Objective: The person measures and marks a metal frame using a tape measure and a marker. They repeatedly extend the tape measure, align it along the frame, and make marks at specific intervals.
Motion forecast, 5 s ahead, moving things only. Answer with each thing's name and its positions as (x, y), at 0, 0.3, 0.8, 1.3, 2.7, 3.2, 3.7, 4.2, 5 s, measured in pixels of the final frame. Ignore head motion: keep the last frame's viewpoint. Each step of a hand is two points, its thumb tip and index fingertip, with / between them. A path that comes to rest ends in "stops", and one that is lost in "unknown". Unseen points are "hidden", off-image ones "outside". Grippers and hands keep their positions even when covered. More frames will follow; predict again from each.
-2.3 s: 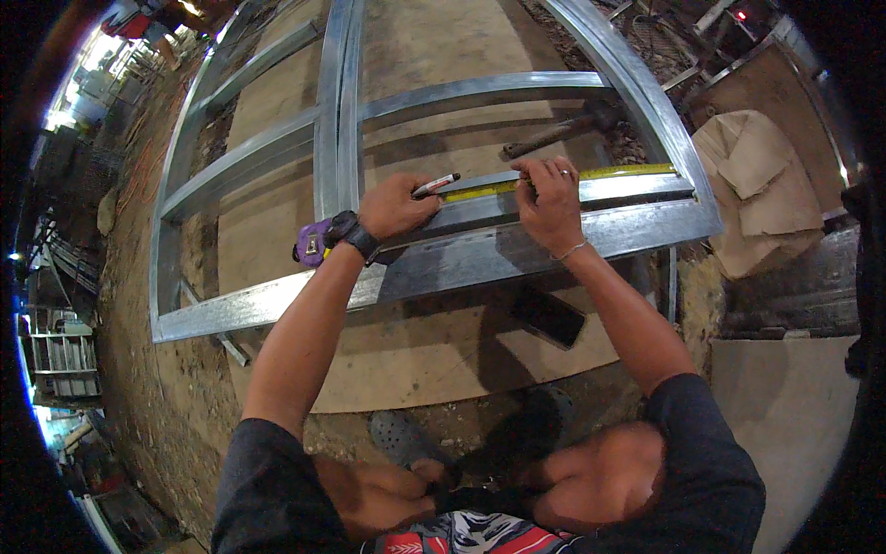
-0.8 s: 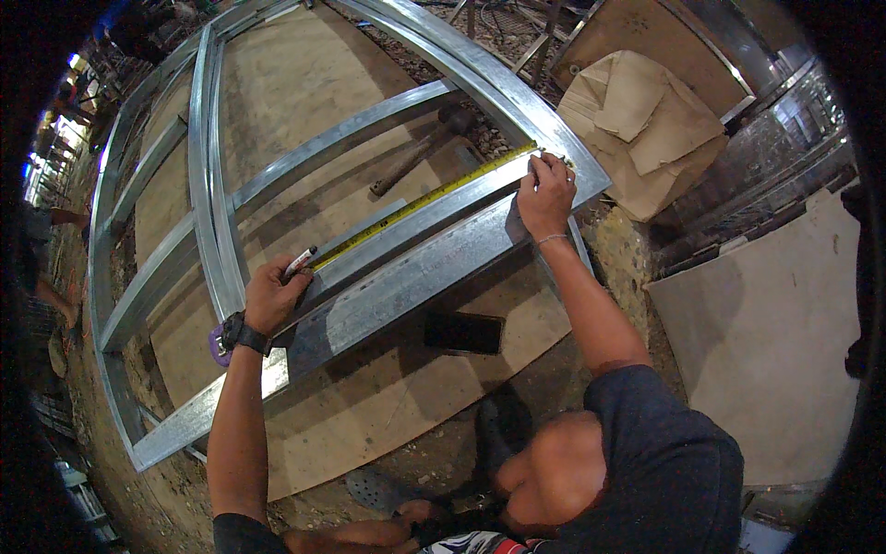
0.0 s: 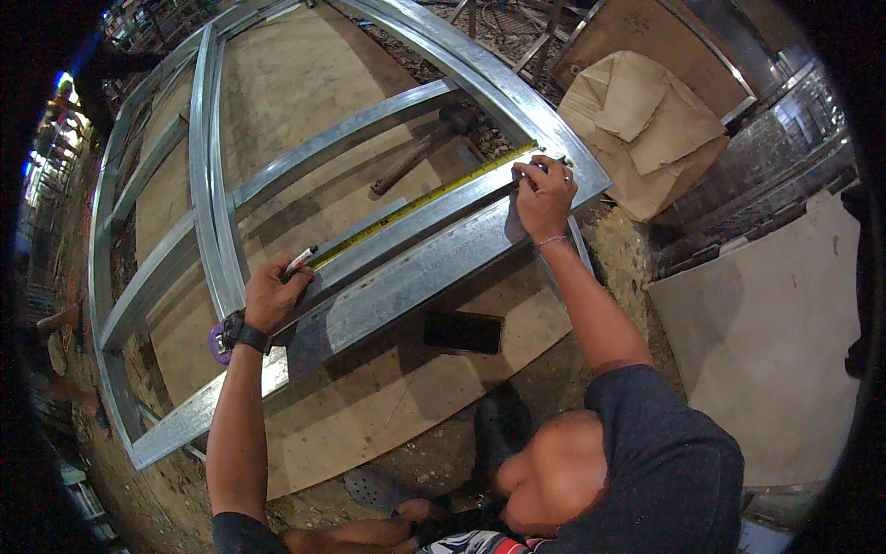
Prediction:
white marker with black tip: (299, 262) (300, 261) (307, 255) (312, 253) stops
right hand: (524, 179)/(517, 167) (522, 179)/(515, 168) (527, 175)/(520, 165) (531, 172)/(524, 163) (383, 266)/(369, 245) (370, 280)/(352, 257) (369, 281)/(352, 259) unknown

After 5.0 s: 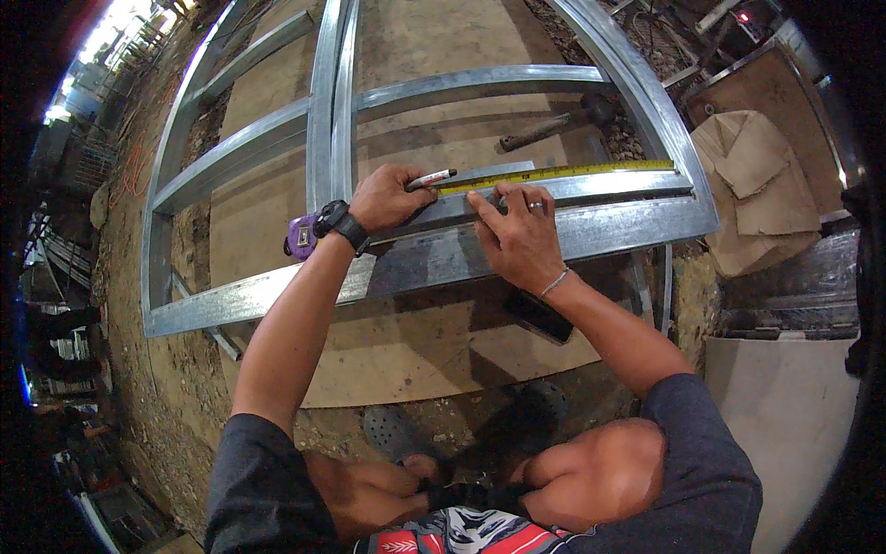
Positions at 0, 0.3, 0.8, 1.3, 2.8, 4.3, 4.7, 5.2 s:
purple and yellow tape measure: (302, 237) (302, 237) (302, 236) (303, 236) (303, 236) (303, 236) (302, 238) (369, 162)
white marker with black tip: (432, 179) (433, 178) (432, 178) (434, 178) (432, 179) (432, 179) (430, 179) (348, 175)
left hand: (431, 194)/(422, 190) (431, 198)/(428, 188) (433, 197)/(427, 189) (433, 198)/(428, 190) (433, 196)/(424, 191) (433, 197)/(425, 189) (431, 193)/(424, 186) (346, 183)/(339, 179)
right hand: (484, 228)/(473, 196) (483, 226)/(472, 196) (485, 225)/(472, 197) (484, 225)/(467, 197) (482, 226)/(459, 197) (477, 226)/(453, 199) (481, 227)/(467, 200) (448, 201)/(455, 203)

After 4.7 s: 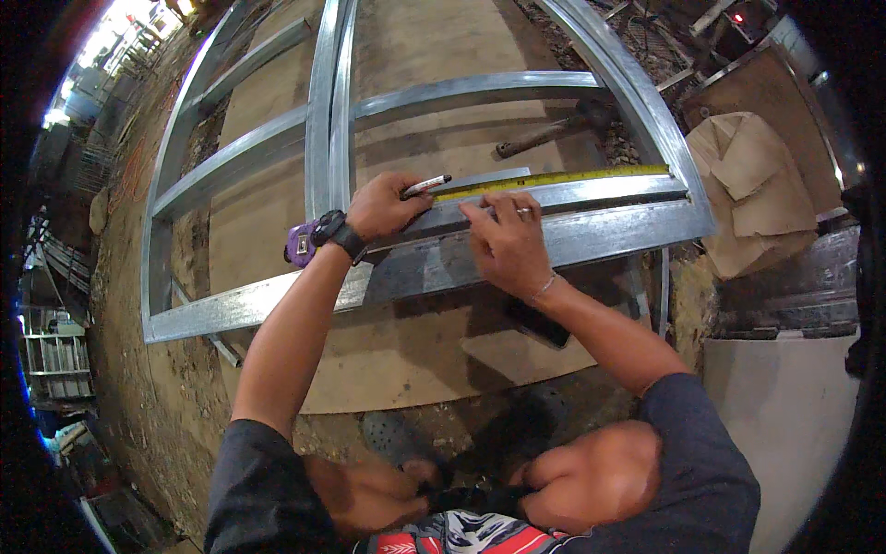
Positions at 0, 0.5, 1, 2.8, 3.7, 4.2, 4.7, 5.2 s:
purple and yellow tape measure: (300, 245) (366, 169) (338, 201) (278, 285) (230, 348) (237, 345) (268, 390) (308, 366)
white marker with black tip: (426, 186) (346, 182) (328, 200) (229, 241) (156, 292) (154, 275) (208, 270) (250, 218)
left hand: (428, 200)/(421, 193) (344, 190)/(337, 186) (328, 211)/(319, 208) (253, 234)/(259, 243) (177, 267)/(189, 275) (183, 261)/(192, 260) (249, 275)/(252, 288) (273, 237)/(273, 243)
right hand: (477, 234)/(463, 207) (445, 208)/(451, 210) (413, 228)/(466, 223) (479, 221)/(498, 229) (479, 231)/(509, 209) (488, 234)/(516, 207) (488, 233)/(516, 208) (491, 228)/(510, 198)

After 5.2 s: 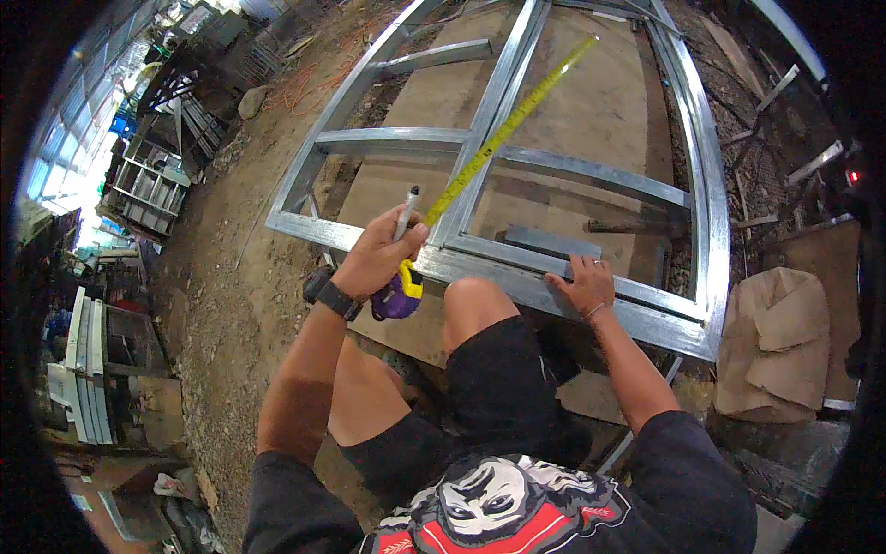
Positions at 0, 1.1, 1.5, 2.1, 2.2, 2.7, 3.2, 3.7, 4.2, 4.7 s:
purple and yellow tape measure: (400, 291) (434, 263) (445, 271) (449, 266) (455, 265) (462, 271) (460, 243) (465, 256) stops
white marker with black tip: (406, 213) (468, 233) (478, 244) (483, 243) (486, 242) (511, 250) (538, 259) (566, 260) (569, 262) (562, 250)
left hand: (413, 228)/(411, 229) (467, 244)/(463, 242) (478, 255)/(473, 256) (479, 250)/(477, 250) (480, 251)/(481, 249) (500, 250)/(506, 244) (529, 262)/(537, 252) (553, 261)/(562, 255) (559, 262)/(565, 256) (552, 253)/(557, 248)
right hand: (544, 274)/(568, 260) (595, 279)/(607, 270) (636, 281)/(651, 268) (616, 276)/(621, 266) (619, 276)/(623, 268) (625, 276)/(631, 272) (628, 277)/(633, 274) (629, 277)/(636, 268) (668, 300)/(685, 288) (660, 289)/(682, 283)

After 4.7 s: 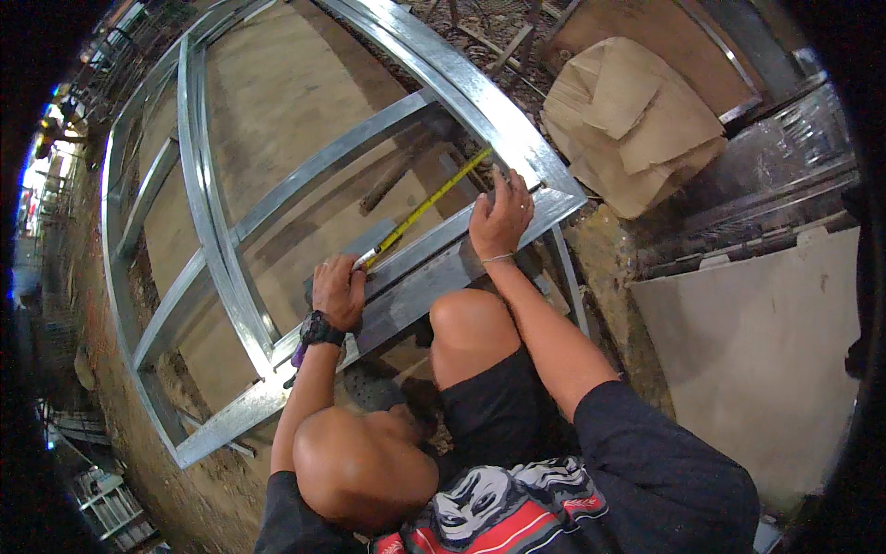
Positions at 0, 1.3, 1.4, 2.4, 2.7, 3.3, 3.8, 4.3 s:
purple and yellow tape measure: (299, 355) (317, 297) (316, 294) (319, 301) (318, 296) (322, 323) (326, 346) (314, 366)
white marker with black tip: (364, 259) (316, 316) (316, 314) (319, 318) (318, 311) (323, 304) (304, 329) (275, 341)
left hand: (359, 271)/(359, 262) (316, 326)/(309, 323) (314, 324)/(309, 324) (320, 329)/(310, 321) (320, 322)/(312, 315) (325, 318)/(317, 309) (305, 331)/(300, 327) (291, 331)/(299, 332)
right hand: (483, 195)/(498, 170) (492, 197)/(510, 185) (493, 196)/(508, 186) (502, 201)/(524, 183) (499, 199)/(520, 180) (529, 169)/(523, 170) (487, 204)/(513, 195) (480, 185)/(479, 170)

